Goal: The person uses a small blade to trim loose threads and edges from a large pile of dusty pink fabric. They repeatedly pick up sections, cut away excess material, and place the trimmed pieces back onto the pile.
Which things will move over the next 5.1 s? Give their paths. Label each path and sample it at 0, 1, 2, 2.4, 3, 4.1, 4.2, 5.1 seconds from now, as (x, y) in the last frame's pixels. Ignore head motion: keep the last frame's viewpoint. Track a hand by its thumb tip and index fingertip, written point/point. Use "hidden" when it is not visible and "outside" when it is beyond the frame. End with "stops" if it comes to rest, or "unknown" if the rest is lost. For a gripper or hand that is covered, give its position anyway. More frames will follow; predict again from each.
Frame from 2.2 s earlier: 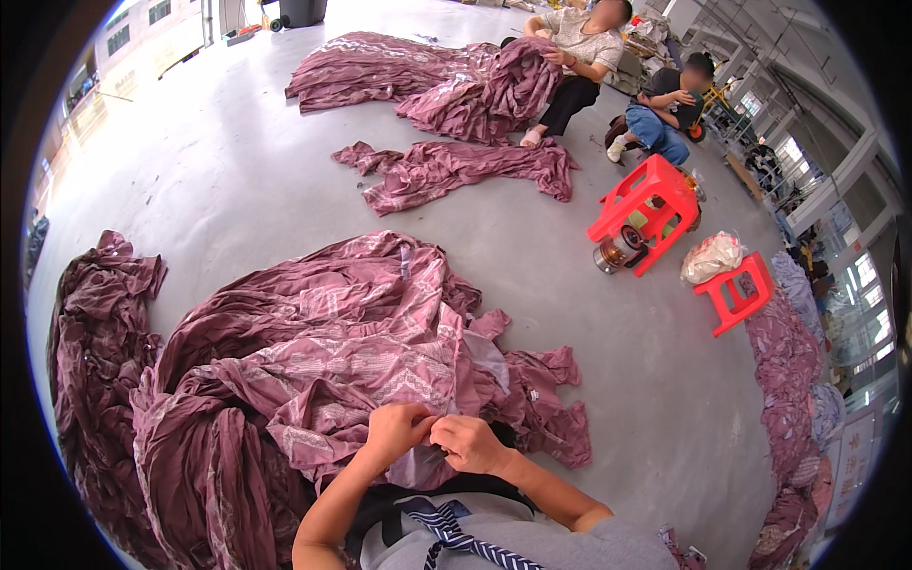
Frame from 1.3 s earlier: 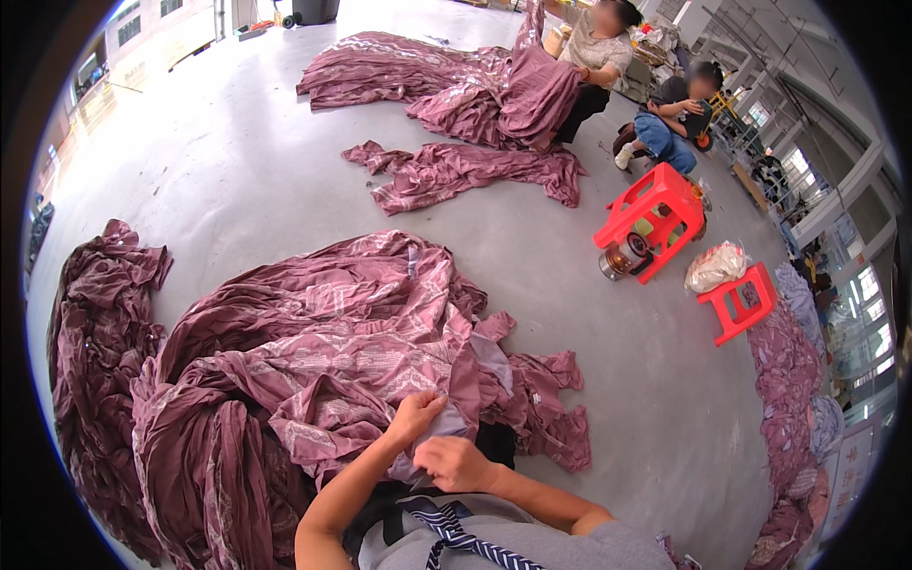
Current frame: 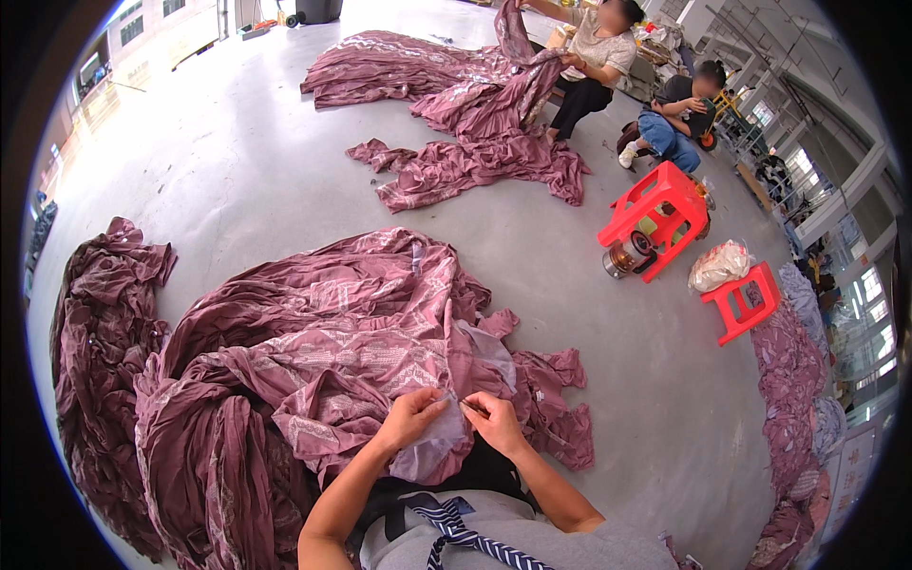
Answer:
small thread snips: (469, 406) (475, 409) (477, 411) (477, 412) (480, 389) (489, 401) (489, 401) (492, 380)
left hand: (444, 404)/(446, 404) (445, 404)/(441, 411) (444, 403)/(441, 411) (442, 405)/(440, 410) (443, 383)/(443, 393) (427, 384)/(429, 387) (427, 384)/(428, 387) (458, 410)/(455, 405)

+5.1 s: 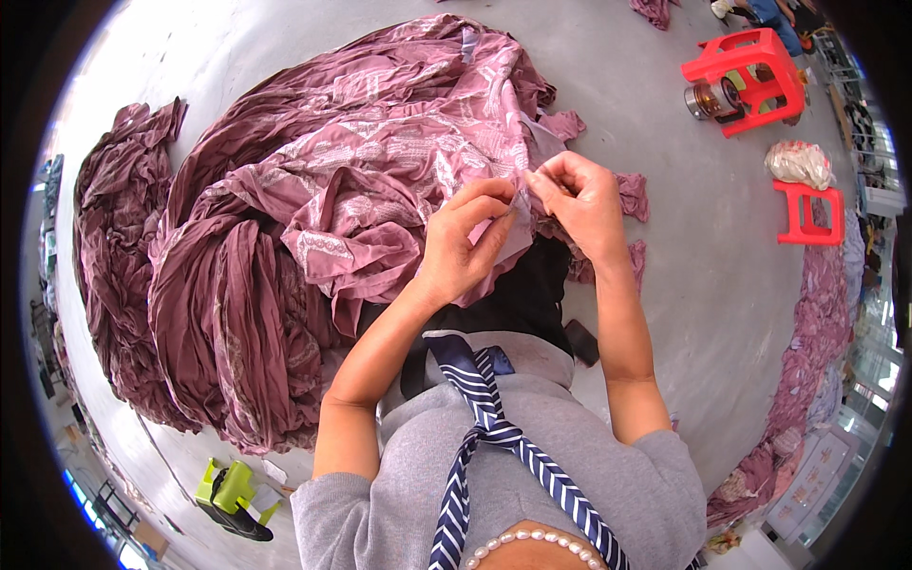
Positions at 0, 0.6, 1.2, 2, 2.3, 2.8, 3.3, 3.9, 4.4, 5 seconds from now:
small thread snips: (559, 185) (571, 209) (574, 201) (581, 179) (583, 173) (592, 158) (550, 273) (467, 223) (507, 181) (486, 287)
dusty pink patterned garment with lilac lining: (399, 185) (394, 186) (396, 184) (406, 175) (424, 172) (425, 190) (416, 187) (378, 242) (398, 254) (391, 256)
left hand: (508, 220)/(504, 214) (508, 218)/(503, 210) (506, 221)/(504, 215) (546, 268)/(548, 253) (547, 288)/(548, 268) (513, 231)/(517, 212) (487, 248)/(478, 213) (285, 377)/(292, 364) (416, 196)/(410, 196) (424, 192)/(434, 191)
right hand: (526, 176)/(537, 182) (551, 198)/(556, 195) (564, 185)/(568, 179) (537, 195)/(534, 194) (573, 166)/(568, 161) (583, 162)/(568, 153) (535, 281)/(528, 275) (477, 218)/(476, 215) (490, 187)/(493, 182) (482, 289)/(476, 278)

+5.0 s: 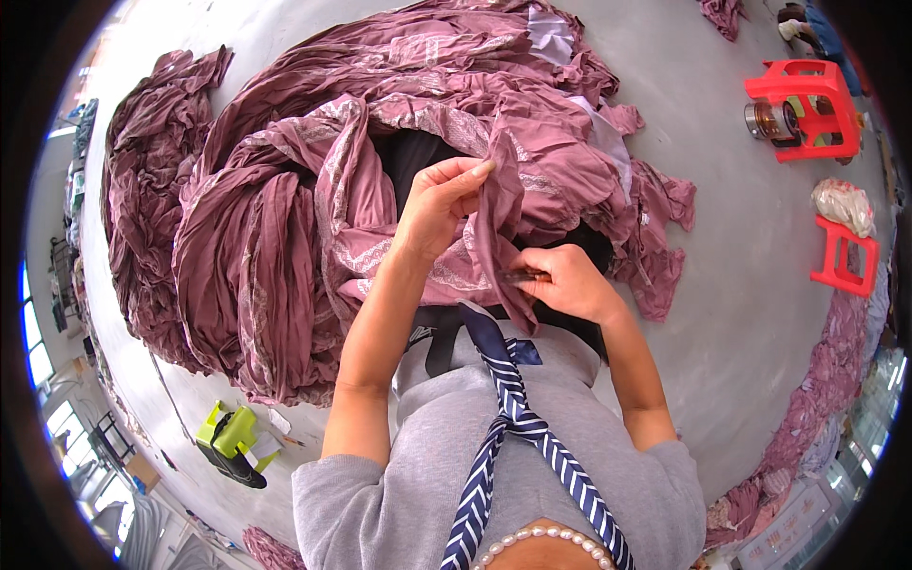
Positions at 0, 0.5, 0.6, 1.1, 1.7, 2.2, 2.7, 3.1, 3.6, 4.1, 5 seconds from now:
small thread snips: (527, 274) (549, 198) (559, 193) (582, 191) (570, 220) (580, 205) (549, 227) (585, 230) (574, 198) (564, 215) (569, 201)
dusty pink patterned garment with lilac lining: (435, 228) (432, 226) (445, 228) (447, 233) (453, 238) (454, 243) (461, 239) (466, 239) (462, 240) (461, 230) (456, 232)
left hand: (479, 167)/(489, 167) (478, 180)/(490, 180) (458, 170)/(473, 172) (490, 192)/(498, 189) (502, 213)/(506, 205) (483, 228)/(494, 229) (488, 238)/(497, 242) (487, 216)/(491, 209) (488, 211)/(503, 210) (479, 191)/(497, 193) (489, 200)/(507, 201)
right hand: (523, 275)/(518, 263) (532, 199)/(543, 187) (543, 199)/(546, 192) (565, 198)/(561, 193) (524, 235)/(538, 187) (550, 203)/(552, 192) (550, 232)/(554, 217) (544, 240)/(563, 200) (552, 206)/(550, 203) (548, 223)/(569, 198) (551, 216)/(579, 185)

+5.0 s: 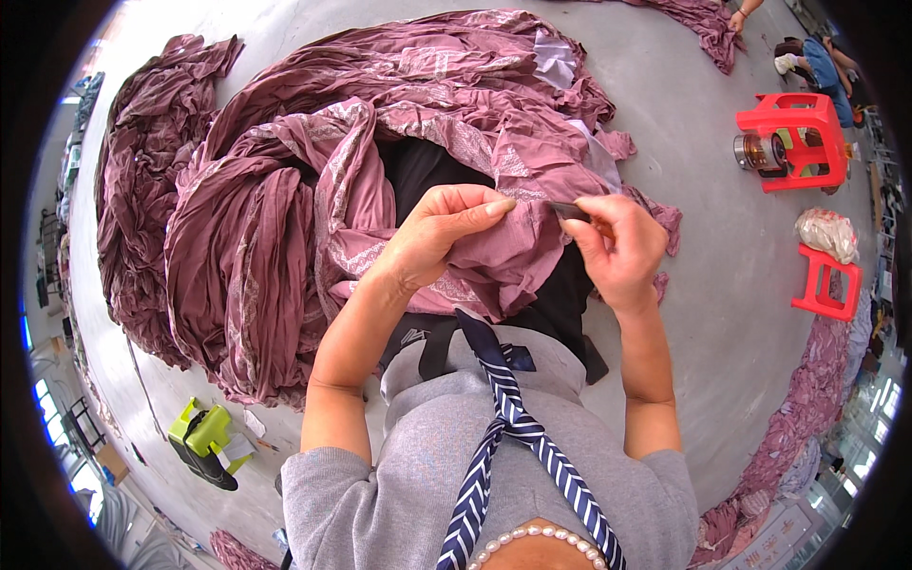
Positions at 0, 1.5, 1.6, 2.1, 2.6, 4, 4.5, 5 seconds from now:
small thread snips: (573, 212) (682, 153) (690, 154) (493, 264) (521, 266) (492, 180) (547, 173) (482, 222)
dusty pink patterned garment with lilac lining: (463, 235) (394, 137) (386, 129) (477, 184) (488, 210) (447, 195) (448, 202) (452, 208)
left hand: (498, 207)/(513, 209) (193, 288)/(173, 260) (128, 352)/(106, 347) (299, 236)/(300, 227) (451, 198)/(445, 176) (409, 193)/(403, 177) (357, 222)/(350, 215) (401, 329)/(418, 319)
right hand: (554, 225)/(583, 198) (660, 155)/(651, 145) (674, 156)/(663, 143) (487, 275)/(496, 256) (511, 275)/(515, 257) (463, 194)/(461, 187) (516, 172)/(515, 188) (458, 222)/(486, 238)

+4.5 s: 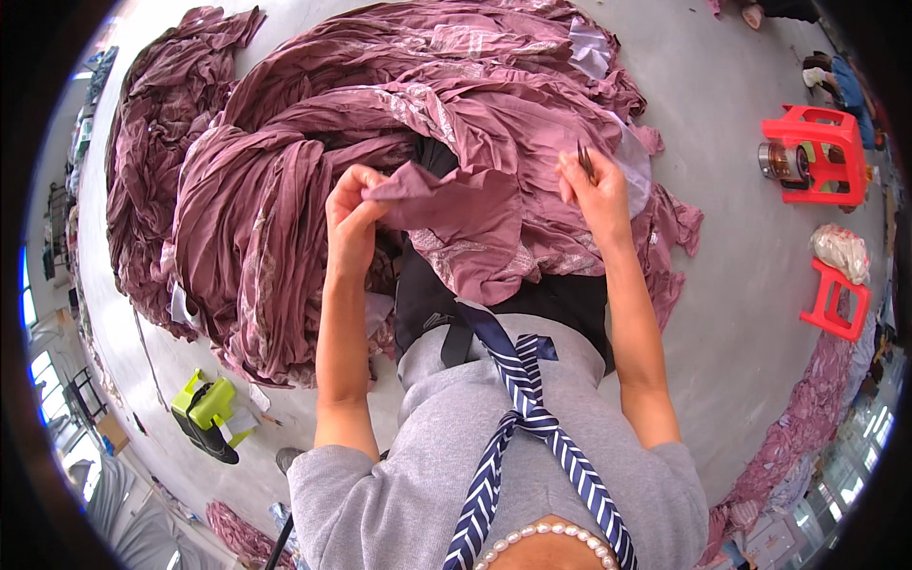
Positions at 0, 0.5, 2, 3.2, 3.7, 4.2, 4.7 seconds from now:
small thread snips: (586, 164) (514, 207) (579, 199) (567, 215) (553, 215) (569, 203) (591, 190)
dusty pink patterned garment with lilac lining: (484, 185) (485, 190) (497, 184) (505, 175) (502, 173) (501, 180) (502, 182)
left hand: (387, 199)/(380, 191) (424, 312)/(442, 302) (494, 204)/(509, 199) (501, 199)/(519, 200) (502, 197)/(519, 204) (490, 182)/(507, 187) (496, 185)/(507, 194)
right hand: (556, 160)/(551, 176) (490, 205)/(516, 223) (555, 195)/(551, 214) (554, 224)/(571, 203) (542, 222)/(564, 204) (533, 224)/(549, 190) (558, 190)/(561, 204)

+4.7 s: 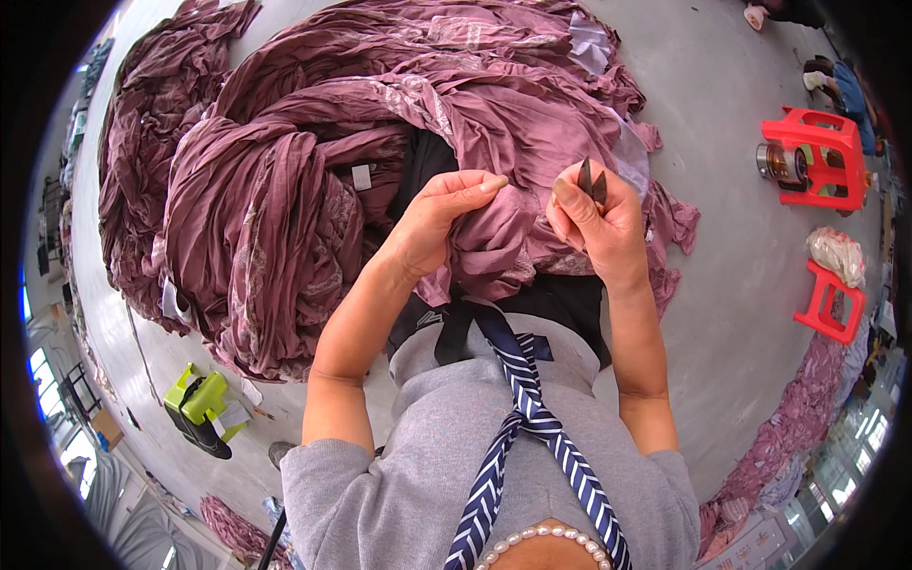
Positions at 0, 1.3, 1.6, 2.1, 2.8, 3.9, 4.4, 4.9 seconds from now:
small thread snips: (591, 188) (574, 207) (578, 203) (601, 249) (609, 227) (598, 298) (605, 303) (586, 293)
dusty pink patterned garment with lilac lining: (499, 178) (498, 173) (501, 178) (503, 201) (513, 175) (497, 173) (491, 168) (478, 167)
left hand: (493, 181)/(504, 190) (492, 188)/(511, 185) (469, 171)/(490, 170) (401, 195)/(392, 181) (446, 228)/(447, 216) (498, 241)/(494, 236) (517, 235)/(519, 216) (499, 226)/(496, 221)
right hand: (557, 188)/(560, 202) (547, 215)/(561, 190) (566, 202)/(568, 176) (588, 261)/(598, 245) (596, 232)/(615, 188) (589, 290)/(598, 280) (587, 293)/(592, 278) (555, 304)/(571, 267)

